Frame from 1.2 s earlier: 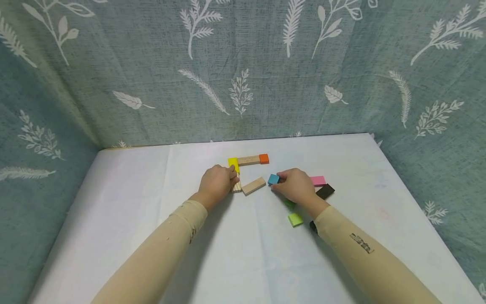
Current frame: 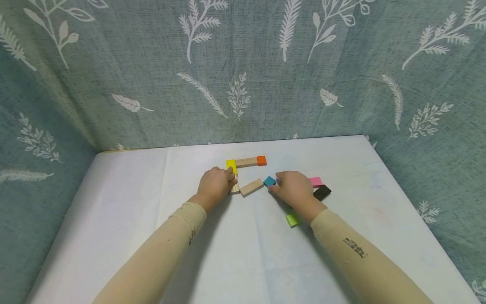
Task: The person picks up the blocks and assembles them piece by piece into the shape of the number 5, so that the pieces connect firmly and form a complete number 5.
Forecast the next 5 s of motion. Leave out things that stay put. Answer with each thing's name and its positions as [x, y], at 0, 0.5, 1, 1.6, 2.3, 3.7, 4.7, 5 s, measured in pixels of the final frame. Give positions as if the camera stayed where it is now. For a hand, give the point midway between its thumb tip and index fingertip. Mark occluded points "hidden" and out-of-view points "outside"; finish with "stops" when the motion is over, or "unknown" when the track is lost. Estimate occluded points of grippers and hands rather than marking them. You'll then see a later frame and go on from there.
magenta rectangular block: [292, 178] [292, 178] [292, 178] [290, 191] [283, 198] [280, 195] stops
light pink rectangular block: [314, 182] [314, 182] [314, 182] [314, 182] [314, 182] [314, 182] [312, 189] [309, 191]
green square block: [289, 203] [289, 203] [289, 203] [289, 207] [281, 215] stops
right hand: [266, 181] [297, 186] [286, 181] [284, 189] [277, 196] [275, 196] [305, 191] [305, 192]

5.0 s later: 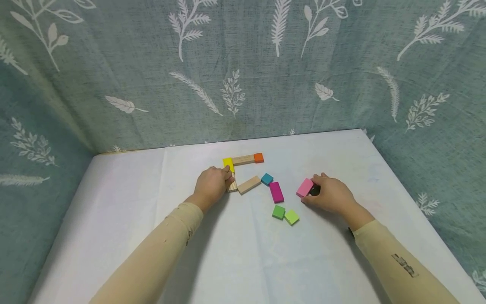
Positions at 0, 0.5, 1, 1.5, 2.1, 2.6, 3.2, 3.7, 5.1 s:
light pink rectangular block: [305, 187] [294, 201] [291, 211] [294, 205] [284, 215] stops
dark brown rectangular block: [315, 189] [315, 189] [315, 189] [315, 189] [315, 189] [315, 189] [315, 189] [315, 189] [320, 213]
lime square block: [292, 217] [289, 218] [288, 219] [287, 221] [274, 238] stops
right hand: [302, 188] [291, 203] [287, 212] [291, 205] [279, 217] [279, 212] [285, 207] [281, 199] [313, 209]

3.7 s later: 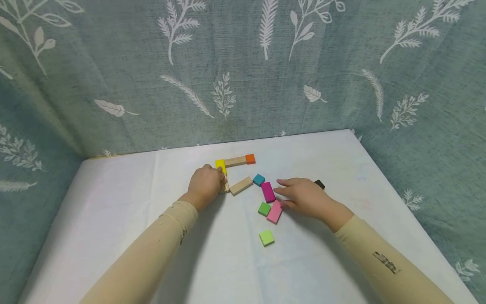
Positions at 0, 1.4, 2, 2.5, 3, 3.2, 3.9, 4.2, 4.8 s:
dark brown rectangular block: [318, 185] [309, 211] [246, 255] [241, 255] [241, 255] [237, 257] [231, 262] stops
green square block: [264, 209] [264, 209] [264, 209] [264, 209] [258, 209] [242, 214] [227, 230] [221, 227] [222, 226]
lime square block: [267, 237] [267, 237] [257, 234] [257, 234] [254, 233] [250, 236] [237, 244] [225, 243] [225, 243]
right hand: [272, 198] [303, 208] [243, 259] [255, 232] [246, 231] [234, 235] [239, 246] [234, 231] [264, 198]

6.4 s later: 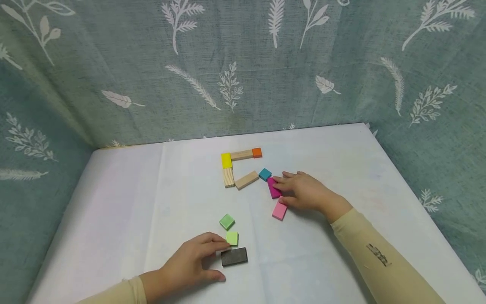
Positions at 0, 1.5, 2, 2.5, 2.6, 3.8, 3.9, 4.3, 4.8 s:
dark brown rectangular block: [234, 257] [237, 259] [242, 258] [247, 245] [248, 242] [264, 219] [265, 221] [267, 221] [269, 223]
left hand: [223, 260] [237, 252] [234, 255] [238, 245] [239, 241] [253, 218] [254, 219] [256, 221] [257, 223]

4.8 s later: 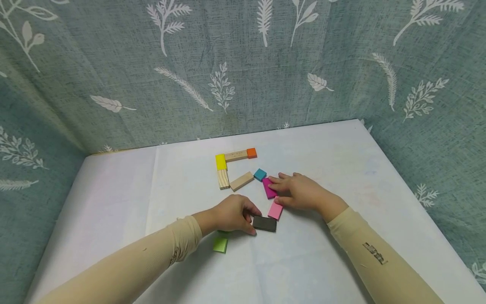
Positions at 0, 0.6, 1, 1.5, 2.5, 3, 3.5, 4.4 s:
green square block: [220, 227] [220, 227] [222, 227] [229, 217] [245, 223] stops
lime square block: [219, 244] [219, 244] [219, 244] [219, 244] [219, 244] [219, 244] [223, 241] [235, 210]
left hand: [253, 224] [211, 219] [220, 224] [226, 219] [239, 225] [214, 239] [219, 241] [229, 211]

